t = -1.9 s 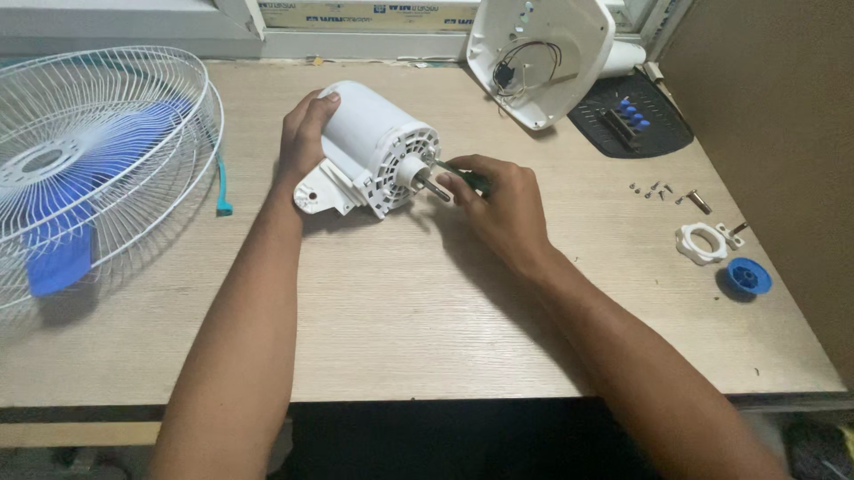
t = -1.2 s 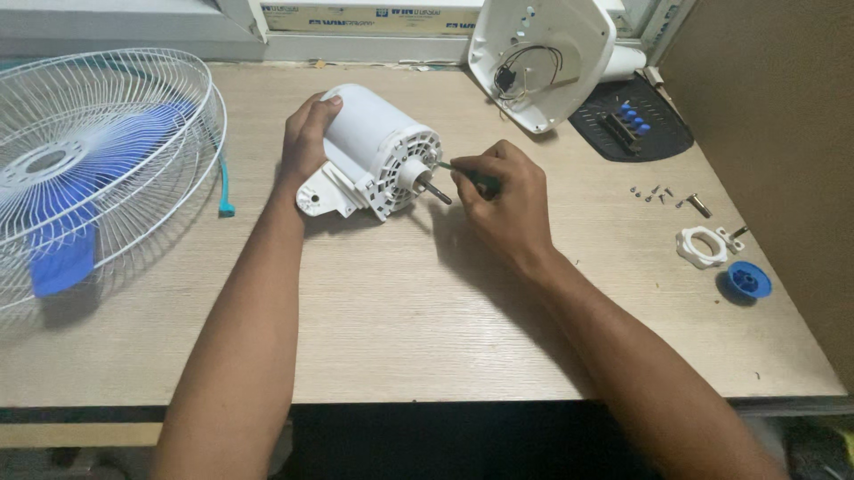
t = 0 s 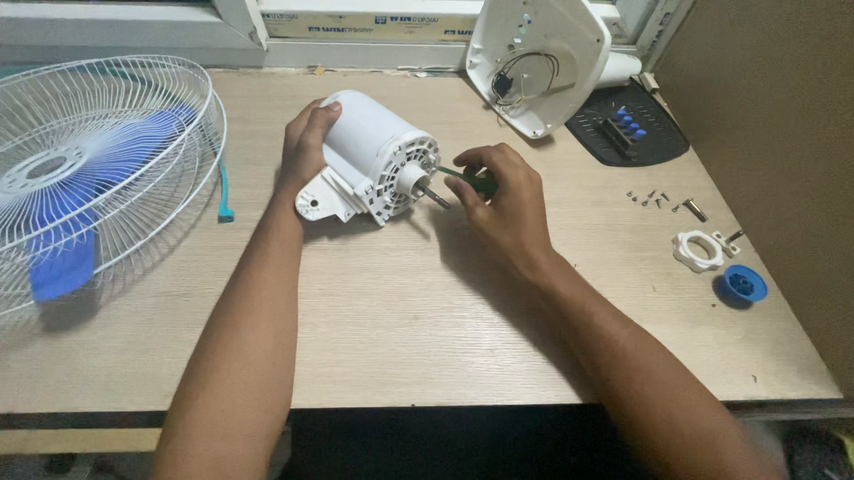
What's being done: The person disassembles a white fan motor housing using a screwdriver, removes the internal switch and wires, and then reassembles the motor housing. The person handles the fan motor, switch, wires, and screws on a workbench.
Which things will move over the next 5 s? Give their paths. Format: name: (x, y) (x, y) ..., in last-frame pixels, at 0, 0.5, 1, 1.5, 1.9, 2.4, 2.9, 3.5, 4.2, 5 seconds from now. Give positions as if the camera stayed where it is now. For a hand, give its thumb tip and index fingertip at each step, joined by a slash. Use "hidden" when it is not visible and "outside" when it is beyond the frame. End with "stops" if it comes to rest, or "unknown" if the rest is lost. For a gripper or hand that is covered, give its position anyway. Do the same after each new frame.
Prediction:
right hand: (448, 180)/(457, 163) (453, 172)/(454, 170) (450, 182)/(452, 169) (450, 182)/(446, 169) (448, 184)/(445, 166) (454, 182)/(450, 176) (454, 184)/(448, 168) (454, 172)/(450, 169) (465, 179)/(458, 178) (463, 177)/(455, 174)

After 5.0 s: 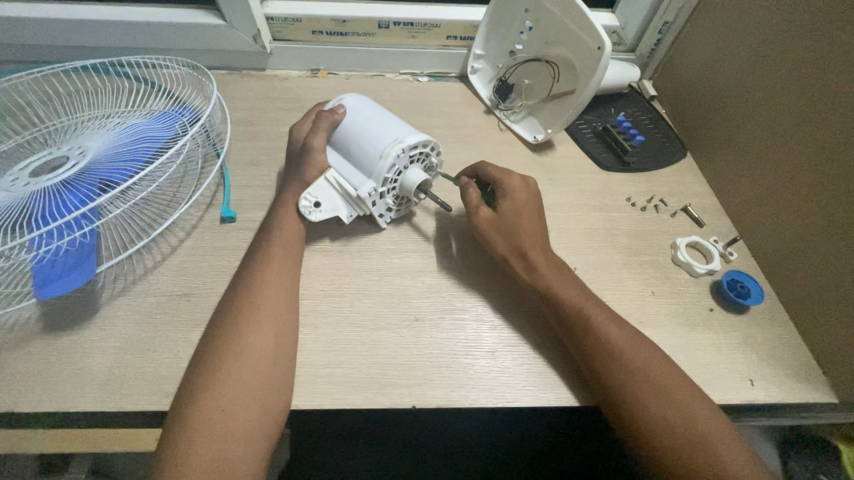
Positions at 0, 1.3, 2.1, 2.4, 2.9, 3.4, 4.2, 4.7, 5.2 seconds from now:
white fan motor housing: (375, 160) (376, 162) (375, 162) (374, 161) (374, 162) (375, 163) (375, 163) (375, 163) (392, 167)
green-handled screwdriver: (474, 188) (474, 187) (473, 188) (473, 189) (472, 191) (473, 189) (474, 193) (481, 171) (483, 184)
left hand: (338, 113)/(351, 108) (337, 112)/(353, 107) (338, 111)/(354, 107) (335, 112)/(352, 108) (336, 111)/(353, 108) (337, 111)/(353, 108) (338, 111)/(352, 109) (338, 113)/(353, 111) (360, 116)/(372, 114)
right hand: (465, 182)/(457, 179) (458, 186)/(457, 174) (458, 187)/(453, 177) (456, 194)/(450, 177) (457, 189)/(451, 178) (456, 193)/(447, 180) (455, 196)/(443, 177) (468, 162)/(475, 156) (452, 183)/(454, 180)

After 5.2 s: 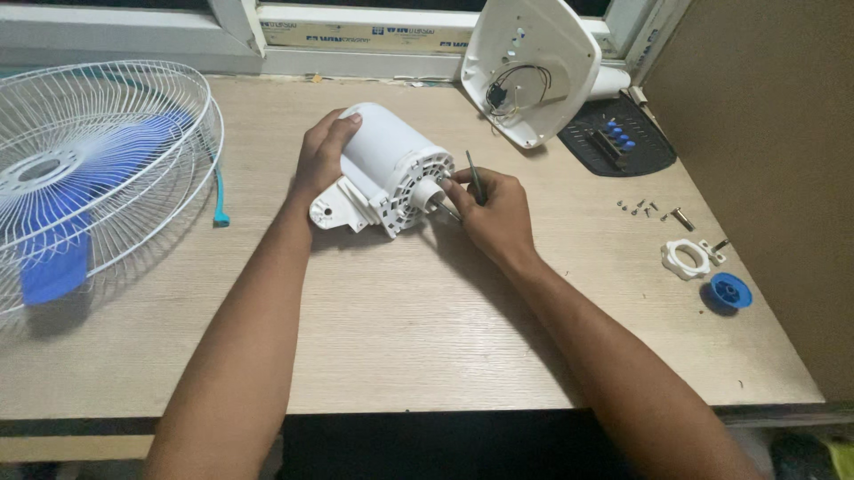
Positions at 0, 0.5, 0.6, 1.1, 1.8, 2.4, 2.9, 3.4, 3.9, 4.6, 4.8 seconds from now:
green-handled screwdriver: (478, 187) (476, 186) (477, 186) (481, 185) (497, 180) (564, 166) (618, 170) (651, 177) (650, 184) stops
small metal screw: hidden hidden hidden (446, 181) (449, 192) (538, 195) (594, 196) (601, 197) stops
right hand: (447, 186)/(449, 182) (442, 179)/(446, 184) (442, 182)/(445, 190) (444, 181)/(442, 187) (461, 189)/(464, 193) (538, 193)/(543, 182) (599, 198)/(607, 189) (613, 200)/(629, 182) (619, 203)/(628, 195) (615, 206)/(628, 201) (623, 203)/(634, 197)

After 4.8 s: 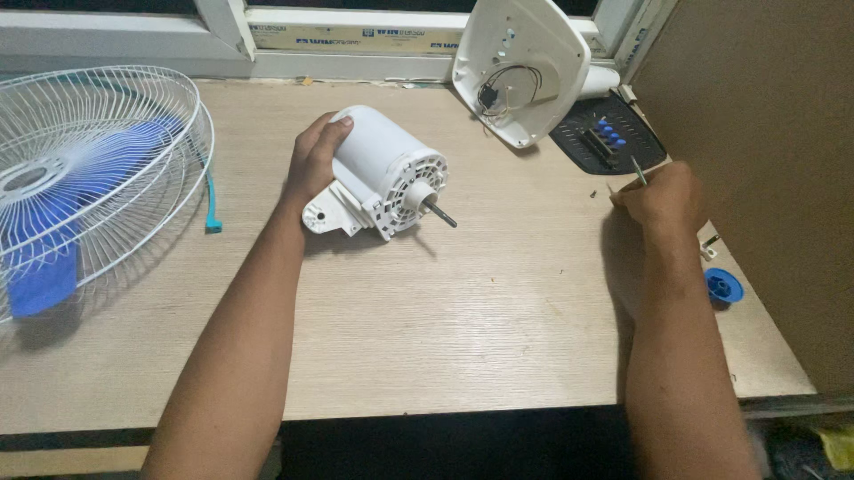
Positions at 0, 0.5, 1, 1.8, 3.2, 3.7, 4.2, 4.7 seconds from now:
white fan motor housing: (380, 172) (381, 175) (381, 173) (382, 171) (383, 175) (386, 175) (404, 168) (408, 168)
green-handled screwdriver: (645, 181) (649, 181) (654, 185) (582, 141) (470, 193) (473, 193) (499, 174) (497, 181)
left hand: (346, 124)/(358, 123) (346, 124)/(360, 123) (347, 123)/(360, 123) (347, 123)/(361, 121) (346, 122)/(360, 126) (333, 128)/(361, 125) (373, 127)/(361, 121) (363, 127)/(355, 129)
right hand: (615, 201)/(626, 195) (612, 201)/(633, 197) (618, 203)/(633, 200) (557, 132)/(563, 126) (457, 182)/(453, 188) (462, 184)/(459, 190) (494, 155)/(486, 157) (493, 161)/(488, 165)

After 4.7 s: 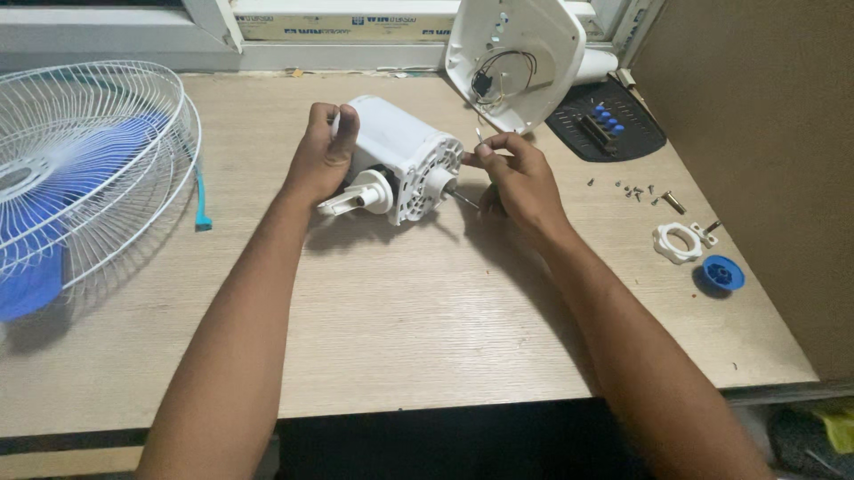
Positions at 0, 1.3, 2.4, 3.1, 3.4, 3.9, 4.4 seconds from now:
green-handled screwdriver: (488, 168) (475, 197) (471, 187) (477, 180) (479, 156) (469, 168) (468, 168)
left hand: (349, 116)/(342, 119) (353, 116)/(352, 116) (350, 108)/(347, 87) (411, 173)/(397, 117) (422, 161)/(391, 108) (417, 149)/(391, 110) (415, 151)/(391, 112)
right hand: (483, 147)/(479, 152) (457, 187)/(453, 191) (455, 174)/(450, 175) (470, 170)/(458, 167) (477, 150)/(463, 147) (464, 158)/(457, 166) (460, 161)/(455, 168)

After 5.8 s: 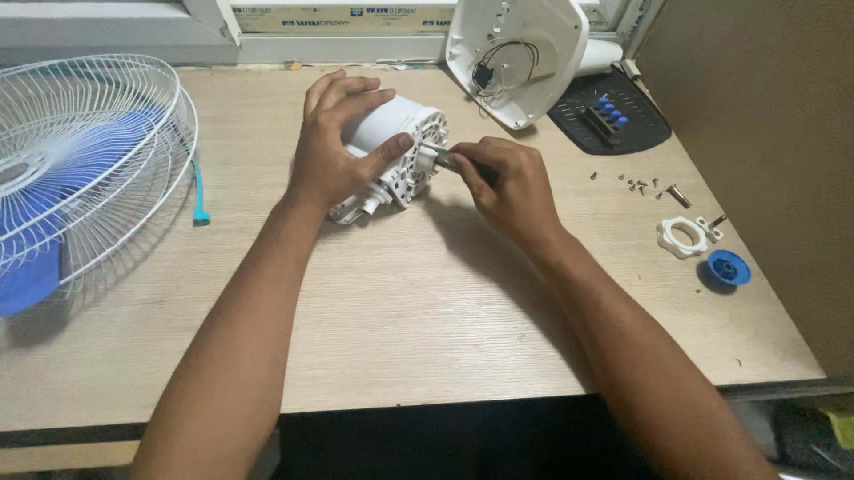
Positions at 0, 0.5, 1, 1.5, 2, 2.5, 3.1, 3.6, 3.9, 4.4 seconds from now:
left hand: (416, 147)/(392, 100) (416, 147)/(392, 103) (416, 144)/(392, 102) (415, 141)/(391, 101) (415, 144)/(390, 101) (414, 141)/(391, 101) (412, 142)/(389, 100) (451, 171)/(443, 128) (441, 159)/(446, 149) (441, 158)/(447, 150)
right hand: (453, 162)/(451, 153) (451, 164)/(451, 148) (447, 163)/(451, 149) (451, 164)/(445, 148) (454, 166)/(453, 141) (450, 162)/(460, 154) (458, 163)/(451, 143) (453, 164)/(454, 137) (455, 163)/(469, 114) (498, 142)/(497, 141)

